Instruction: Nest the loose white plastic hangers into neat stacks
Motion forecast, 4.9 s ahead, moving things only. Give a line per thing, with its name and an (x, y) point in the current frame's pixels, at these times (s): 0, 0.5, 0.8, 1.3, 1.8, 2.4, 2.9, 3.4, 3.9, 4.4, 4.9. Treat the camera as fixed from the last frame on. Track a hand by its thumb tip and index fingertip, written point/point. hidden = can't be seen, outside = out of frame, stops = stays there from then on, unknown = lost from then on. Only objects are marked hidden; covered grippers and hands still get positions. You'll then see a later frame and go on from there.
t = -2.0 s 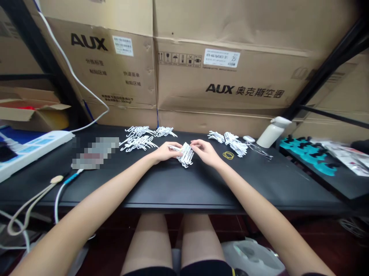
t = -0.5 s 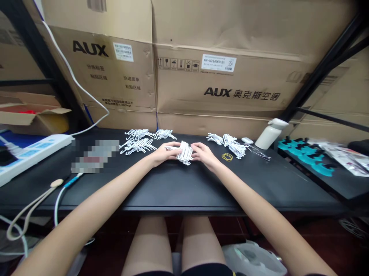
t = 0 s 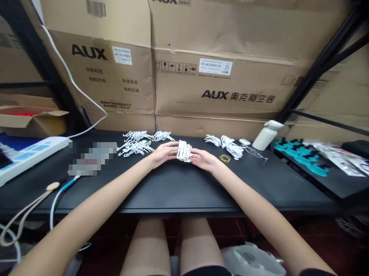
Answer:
nested stack of white plastic hangers: (184, 151) (192, 146) (206, 139) (199, 146) (195, 148) (204, 149) (209, 144) stops
bunch of loose white plastic hangers: (135, 148) (135, 148) (135, 148) (135, 148) (135, 148) (135, 148) (135, 148) (135, 148) (136, 147) (163, 152) (170, 152)
left hand: (179, 149)/(181, 144) (177, 144)/(180, 143) (173, 140)/(175, 142) (173, 141)/(175, 143) (175, 142)/(175, 144) (175, 143)/(176, 144) (176, 143)/(176, 145) (172, 151)/(172, 148) (151, 141)/(144, 142) (171, 149)/(167, 143) (167, 138)/(168, 139)
right hand: (189, 150)/(187, 149) (197, 143)/(196, 144) (203, 141)/(208, 137) (198, 147)/(198, 142) (198, 154)/(195, 141) (199, 150)/(201, 149) (204, 146)/(206, 145) (212, 136)/(210, 137) (204, 141)/(202, 143) (195, 149)/(192, 149) (185, 152)/(184, 154)

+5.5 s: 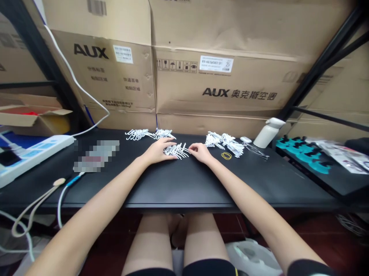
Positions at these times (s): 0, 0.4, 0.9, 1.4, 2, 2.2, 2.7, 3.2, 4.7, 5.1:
bunch of loose white plastic hangers: (176, 151) (174, 152) (173, 150) (173, 150) (165, 151) (164, 152) (164, 156) (165, 158) (167, 155) (165, 154)
single white plastic hanger: (184, 148) (189, 147) (192, 142) (189, 148) stops
left hand: (176, 158)/(177, 146) (173, 152)/(168, 149) (165, 145)/(164, 145) (164, 145)/(163, 145) (161, 144)/(162, 144) (160, 144)/(161, 143) (165, 147)/(167, 145) (165, 154)/(163, 152) (166, 148)/(161, 144) (161, 149)/(160, 147)
right hand: (189, 151)/(188, 152) (197, 149)/(194, 150) (197, 146)/(196, 147) (196, 150)/(194, 151) (166, 154)/(164, 151) (168, 154)/(166, 153) (168, 158)/(165, 157) (170, 156)/(166, 158) (177, 145)/(176, 144) (164, 161)/(161, 158)

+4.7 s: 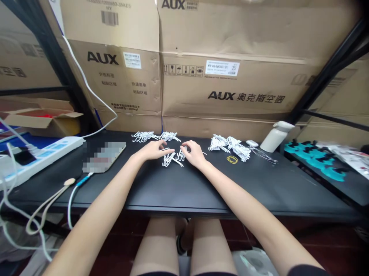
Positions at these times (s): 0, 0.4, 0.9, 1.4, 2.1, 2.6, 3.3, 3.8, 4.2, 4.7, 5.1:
left hand: (172, 151)/(167, 146) (167, 151)/(166, 149) (168, 154)/(168, 150) (164, 152)/(165, 149) (163, 153)/(166, 147) (163, 152)/(167, 146) (167, 152)/(168, 145) (172, 149)/(172, 152) (168, 156)/(171, 150) (178, 153)/(174, 149) (174, 155)/(173, 148)
right hand: (183, 147)/(182, 146) (170, 164)/(167, 160) (176, 162)/(169, 159) (175, 162)/(169, 159) (175, 162)/(169, 158) (175, 162)/(169, 158) (175, 162)/(168, 157) (179, 155)/(176, 155) (180, 153)/(176, 153) (186, 145)/(184, 145) (181, 149)/(182, 148)

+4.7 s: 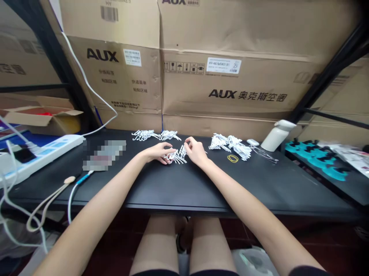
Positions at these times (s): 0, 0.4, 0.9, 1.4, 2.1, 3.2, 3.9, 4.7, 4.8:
single white plastic hanger: (197, 147) (197, 147) (197, 147) (197, 147) (197, 147) (197, 147) (196, 147) (178, 142) (178, 142)
left hand: (178, 151)/(174, 147) (175, 153)/(174, 147) (174, 151)/(173, 145) (175, 151)/(173, 144) (173, 147)/(171, 142) (171, 143)/(174, 144) (170, 147)/(170, 145) (180, 141)/(179, 137) (180, 142)/(179, 140)
right hand: (186, 144)/(184, 143) (181, 148)/(182, 147) (182, 147)/(183, 146) (182, 148)/(181, 147) (179, 150)/(178, 149) (179, 146)/(179, 147) (198, 143)/(198, 141) (178, 145)/(178, 147) (178, 145)/(178, 147)

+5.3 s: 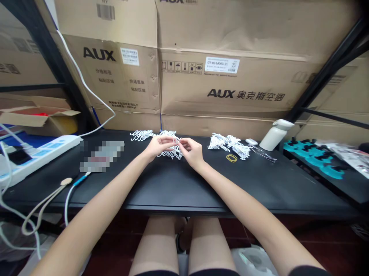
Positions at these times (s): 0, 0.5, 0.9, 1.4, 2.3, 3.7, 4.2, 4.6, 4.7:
bunch of loose white plastic hangers: (172, 153) (172, 153) (172, 153) (177, 153) stops
left hand: (177, 145)/(176, 141) (177, 146)/(177, 143) (178, 147)/(177, 142) (177, 164)/(181, 159) (183, 152)/(185, 154) (178, 159)/(178, 155) (180, 162)/(180, 157) stops
right hand: (179, 144)/(178, 144) (177, 146)/(176, 147) (177, 145)/(175, 149) (190, 140)/(190, 144) (184, 152)/(185, 154) (186, 158)/(185, 157) (182, 162)/(181, 161) stops

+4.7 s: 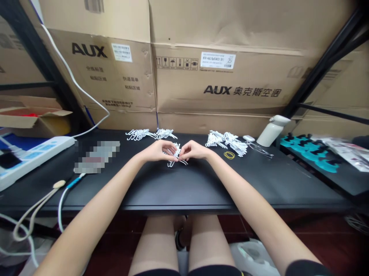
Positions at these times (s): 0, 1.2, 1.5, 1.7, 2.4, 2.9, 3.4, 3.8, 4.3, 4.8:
left hand: (177, 161)/(179, 153) (175, 141)/(177, 140) (178, 145)/(179, 146) (178, 152)/(180, 147) (176, 168)/(177, 161) (168, 170)/(175, 159) (168, 169)/(174, 159) (171, 168)/(175, 159) (173, 163)/(175, 157) (174, 161)/(176, 155)
right hand: (180, 160)/(180, 159) (183, 151)/(184, 152) (187, 152)/(188, 153) (192, 146)/(193, 147) (191, 155)/(189, 154) (186, 161)/(184, 161) (185, 163)/(183, 162) (185, 163)/(183, 162) (181, 151)/(190, 152) (180, 149)/(183, 150)

